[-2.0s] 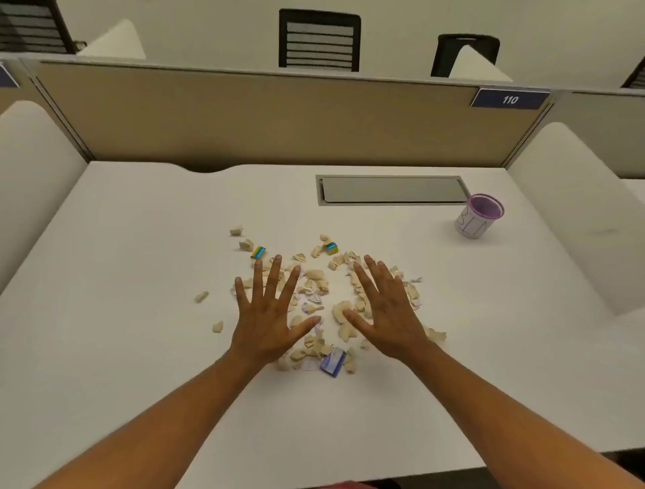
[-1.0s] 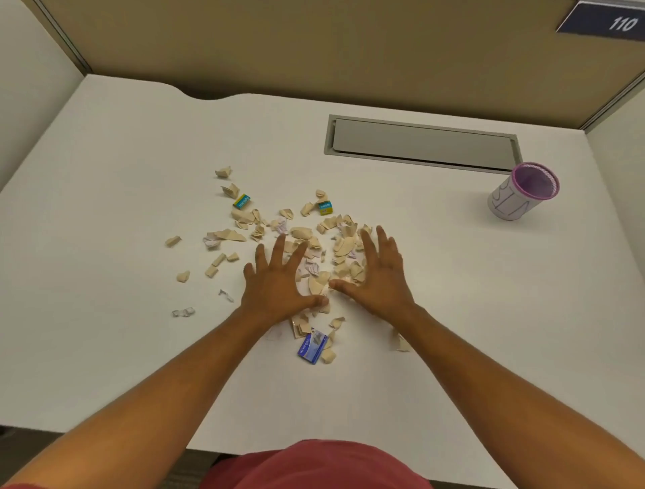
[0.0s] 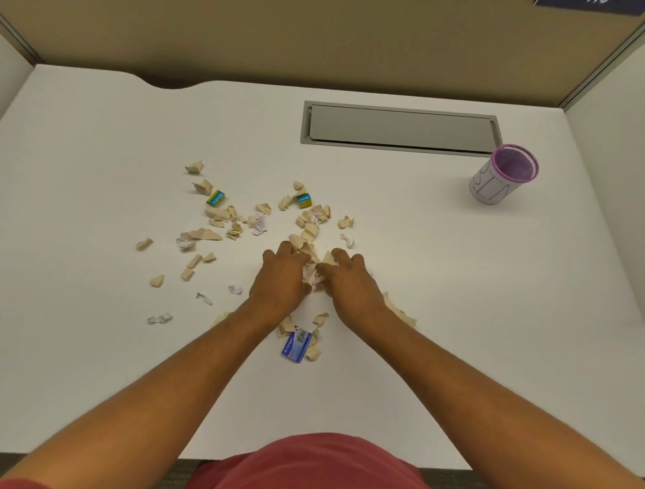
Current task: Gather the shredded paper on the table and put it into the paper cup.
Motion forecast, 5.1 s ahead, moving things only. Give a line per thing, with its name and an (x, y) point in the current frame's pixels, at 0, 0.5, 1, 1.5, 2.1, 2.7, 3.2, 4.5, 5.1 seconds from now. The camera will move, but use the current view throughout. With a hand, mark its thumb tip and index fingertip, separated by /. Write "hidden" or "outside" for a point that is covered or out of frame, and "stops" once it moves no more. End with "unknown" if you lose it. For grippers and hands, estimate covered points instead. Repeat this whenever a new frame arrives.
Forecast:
shredded paper scraps: (313, 268) (320, 266) (376, 259) (520, 166) (521, 163) (330, 250) (330, 250) (330, 250) (306, 268)
left hand: (307, 282)/(306, 257) (308, 271)/(306, 268) (373, 255)/(373, 257) (516, 165)/(513, 164) (533, 151)/(529, 150) (515, 145)/(514, 154) (480, 249)/(463, 209) (284, 314)/(250, 280) (283, 272)/(273, 240)
right hand: (338, 289)/(321, 270) (339, 275)/(338, 268) (393, 261)/(391, 256) (543, 165)/(537, 163) (533, 153)/(528, 148) (560, 159)/(551, 156) (511, 237)/(506, 239) (374, 343)/(383, 286) (338, 253)/(354, 234)

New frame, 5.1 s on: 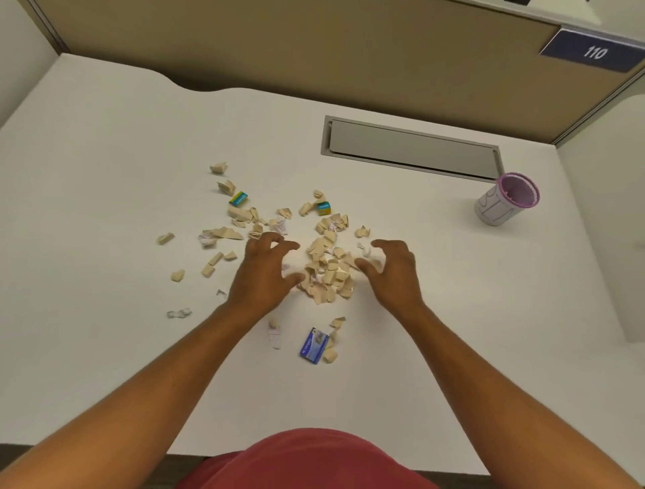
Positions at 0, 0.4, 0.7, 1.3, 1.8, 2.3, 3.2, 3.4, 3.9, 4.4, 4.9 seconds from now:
shredded paper scraps: (328, 272) (318, 280) (322, 279) (321, 279) (372, 268) (497, 210) (536, 181) (539, 184) (527, 187) (514, 187) (520, 192)
left hand: (305, 275)/(296, 243) (315, 299)/(317, 254) (310, 303)/(324, 242) (318, 275)/(315, 267) (360, 265)/(359, 259) (482, 211)/(479, 206) (543, 160)/(529, 171) (547, 161)/(542, 173) (510, 174)/(502, 182) (478, 257)/(455, 213) (477, 257)/(455, 212)
right hand: (358, 260)/(373, 243) (331, 277)/(334, 258) (313, 302)/(346, 250) (332, 287)/(327, 291) (374, 271)/(374, 266) (501, 216)/(501, 208) (526, 185)/(533, 177) (534, 186)/(537, 176) (543, 189)/(538, 181) (521, 202)/(507, 193) (543, 186)/(530, 191)

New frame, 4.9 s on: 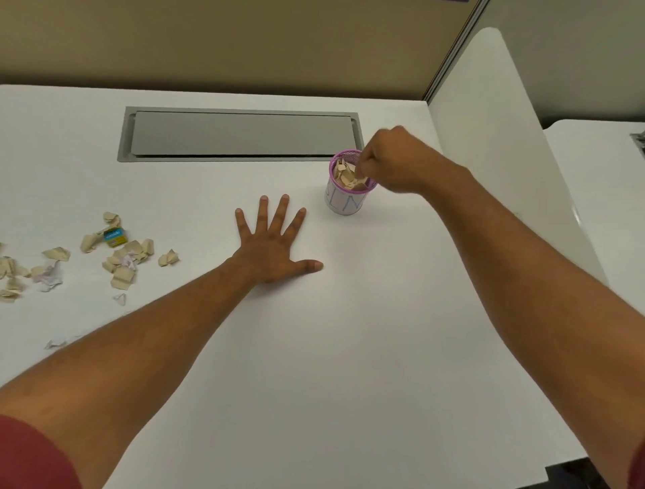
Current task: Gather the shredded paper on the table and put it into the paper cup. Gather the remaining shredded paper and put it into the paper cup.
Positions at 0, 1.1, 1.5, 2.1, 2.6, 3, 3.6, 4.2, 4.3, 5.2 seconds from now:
shredded paper scraps: (349, 175) (349, 175) (59, 286) (38, 309) (28, 334) (44, 345) (41, 351) (49, 348) (52, 341) (304, 206)
left hand: (321, 261)/(301, 207) (118, 320)/(104, 286) (26, 322)/outside outside outside outside outside outside/(7, 351) outside/(9, 346) (278, 219)/(279, 212)
right hand: (369, 165)/(362, 172) (247, 234)/(245, 221) (101, 295)/(113, 247) (14, 307)/(37, 272) outside/(6, 323) (28, 392)/(93, 288) (18, 414)/(67, 304) (63, 357)/(61, 363) (70, 350)/(61, 344) (320, 214)/(317, 208)

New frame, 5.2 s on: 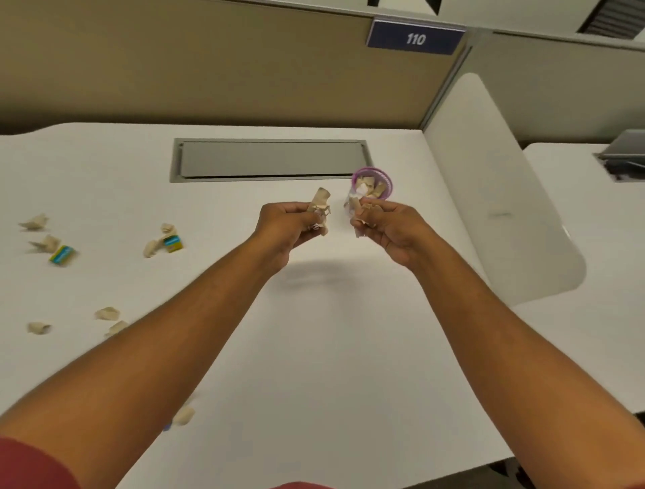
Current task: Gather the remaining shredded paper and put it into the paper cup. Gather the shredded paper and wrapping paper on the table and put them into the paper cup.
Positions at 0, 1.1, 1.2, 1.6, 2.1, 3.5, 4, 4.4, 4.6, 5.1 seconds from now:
shredded paper scraps: (338, 210) (369, 183) (364, 187) (358, 191) (132, 328) (132, 328) (132, 328) (132, 328) (123, 330) (122, 339)
left hand: (321, 218)/(320, 214) (354, 169)/(357, 176) (334, 189)/(335, 201) (325, 250)/(314, 225) (324, 249)/(314, 224) (165, 311)/(173, 304) (58, 314)/(59, 301) (19, 263)/(18, 231) (38, 256)/(48, 222) (33, 339)/(35, 307)
right hand: (355, 213)/(353, 208) (388, 172)/(387, 166) (381, 176)/(377, 168) (368, 204)/(367, 181) (386, 177)/(377, 175) (271, 299)/(265, 281) (154, 267)/(144, 248) (117, 284)/(139, 250) (100, 322)/(122, 283) (172, 330)/(177, 304)

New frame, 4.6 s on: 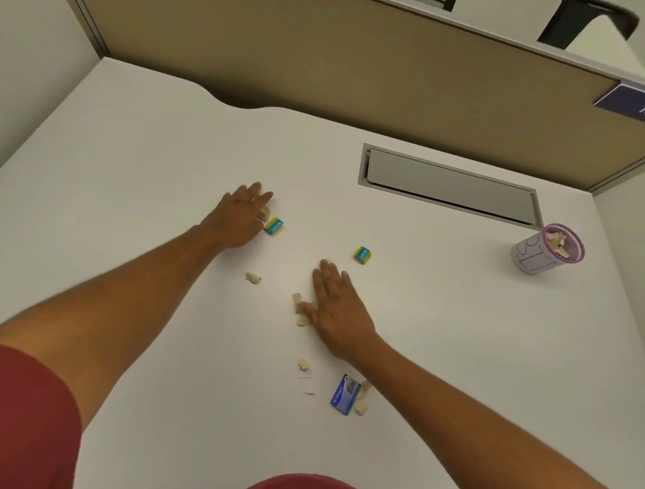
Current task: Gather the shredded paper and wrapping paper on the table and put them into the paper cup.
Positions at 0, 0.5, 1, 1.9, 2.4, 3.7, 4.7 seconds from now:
shredded paper scraps: (304, 308) (315, 319) (316, 320) (307, 328) (317, 331) (318, 330) (321, 324)
left hand: (256, 222)/(266, 194) (253, 295)/(258, 268) (271, 315)/(281, 280) (281, 354)/(277, 294) (321, 358)/(294, 288) (279, 332)/(278, 295) (278, 334)/(276, 300)
right hand: (305, 298)/(319, 268) (362, 327)/(367, 303) (344, 332)/(347, 309) (359, 367)/(367, 330) (367, 376)/(365, 359) (301, 357)/(337, 299) (340, 356)/(320, 327)

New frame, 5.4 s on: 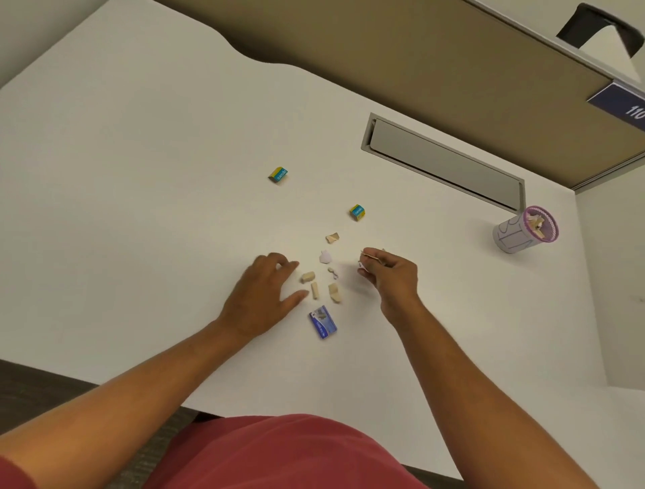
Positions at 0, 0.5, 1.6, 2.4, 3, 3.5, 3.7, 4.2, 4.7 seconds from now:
shredded paper scraps: (365, 264) (390, 283) (402, 290) (509, 261) (563, 224) (562, 225) (559, 228) (550, 223) (564, 228)
left hand: (302, 289)/(291, 266) (349, 289)/(329, 246) (340, 263)/(342, 257) (471, 243)/(476, 242) (557, 212)/(547, 211) (547, 197)/(551, 203) (501, 249)/(493, 244) (492, 301)/(482, 265) (361, 276)/(367, 264)
right hand: (361, 262)/(363, 254) (383, 285)/(384, 276) (398, 291)/(397, 284) (511, 272)/(507, 262) (556, 220)/(558, 216) (553, 227)/(548, 215) (558, 229)/(553, 220) (549, 235)/(540, 232) (425, 285)/(424, 274)

